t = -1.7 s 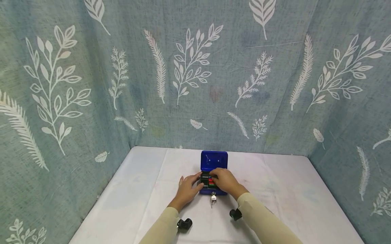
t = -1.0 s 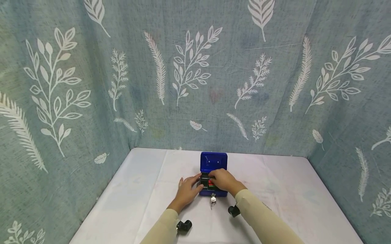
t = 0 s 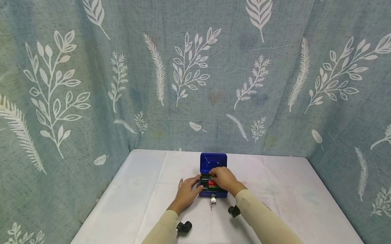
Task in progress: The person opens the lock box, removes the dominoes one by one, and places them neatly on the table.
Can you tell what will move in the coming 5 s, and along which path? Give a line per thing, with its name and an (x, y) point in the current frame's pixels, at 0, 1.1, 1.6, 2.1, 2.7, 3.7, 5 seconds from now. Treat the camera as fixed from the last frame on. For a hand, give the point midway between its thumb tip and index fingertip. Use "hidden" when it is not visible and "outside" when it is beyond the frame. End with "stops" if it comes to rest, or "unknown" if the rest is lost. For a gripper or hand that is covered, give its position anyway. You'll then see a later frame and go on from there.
green domino: (213, 176) (215, 174) (217, 173) (219, 173) (224, 173) (233, 177) (239, 182)
right hand: (203, 176) (205, 172) (209, 169) (211, 169) (216, 168) (226, 173) (232, 178)

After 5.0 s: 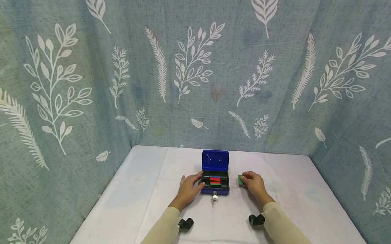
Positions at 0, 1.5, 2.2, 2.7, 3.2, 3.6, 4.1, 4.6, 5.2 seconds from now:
right hand: (234, 176) (235, 178) (236, 178) (235, 175) (227, 171) (221, 170) (212, 170) (207, 172) (205, 174)

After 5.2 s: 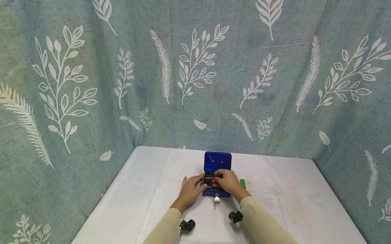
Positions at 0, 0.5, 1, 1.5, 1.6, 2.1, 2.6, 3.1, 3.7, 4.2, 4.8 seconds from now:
blue domino: hidden hidden hidden hidden hidden (215, 179) (215, 179) (216, 178) (216, 174) (219, 171) (223, 173)
right hand: (207, 176) (206, 177) (206, 178) (205, 178) (205, 178) (205, 179) (206, 178) (207, 177) (208, 172) (211, 170) (215, 168)

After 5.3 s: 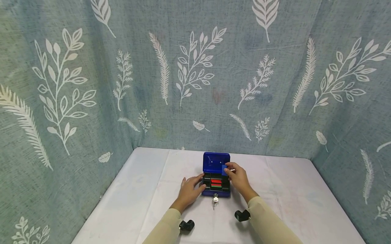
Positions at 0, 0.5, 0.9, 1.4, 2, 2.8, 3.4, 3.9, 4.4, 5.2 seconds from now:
blue domino: (224, 170) (227, 171) (230, 172) (233, 173) (239, 176) (245, 179) (247, 181) (247, 183) stops
right hand: (217, 166) (220, 168) (223, 168) (225, 169) (232, 172) (238, 175) (241, 178) (241, 179) stops

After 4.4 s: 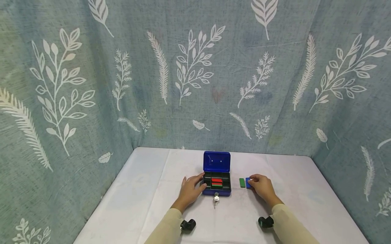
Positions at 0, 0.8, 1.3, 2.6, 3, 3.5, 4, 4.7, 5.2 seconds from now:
right hand: (241, 179) (242, 180) (242, 180) (241, 179) (241, 179) (242, 177) (241, 175) (234, 174) (226, 173)

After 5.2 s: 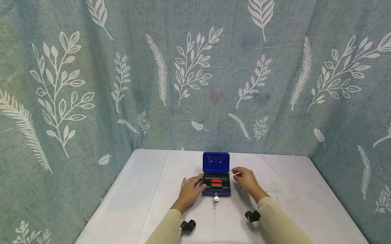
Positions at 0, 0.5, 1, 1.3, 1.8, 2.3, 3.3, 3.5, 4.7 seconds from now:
right hand: (226, 174) (218, 173) (212, 174) (209, 175) (206, 178) stops

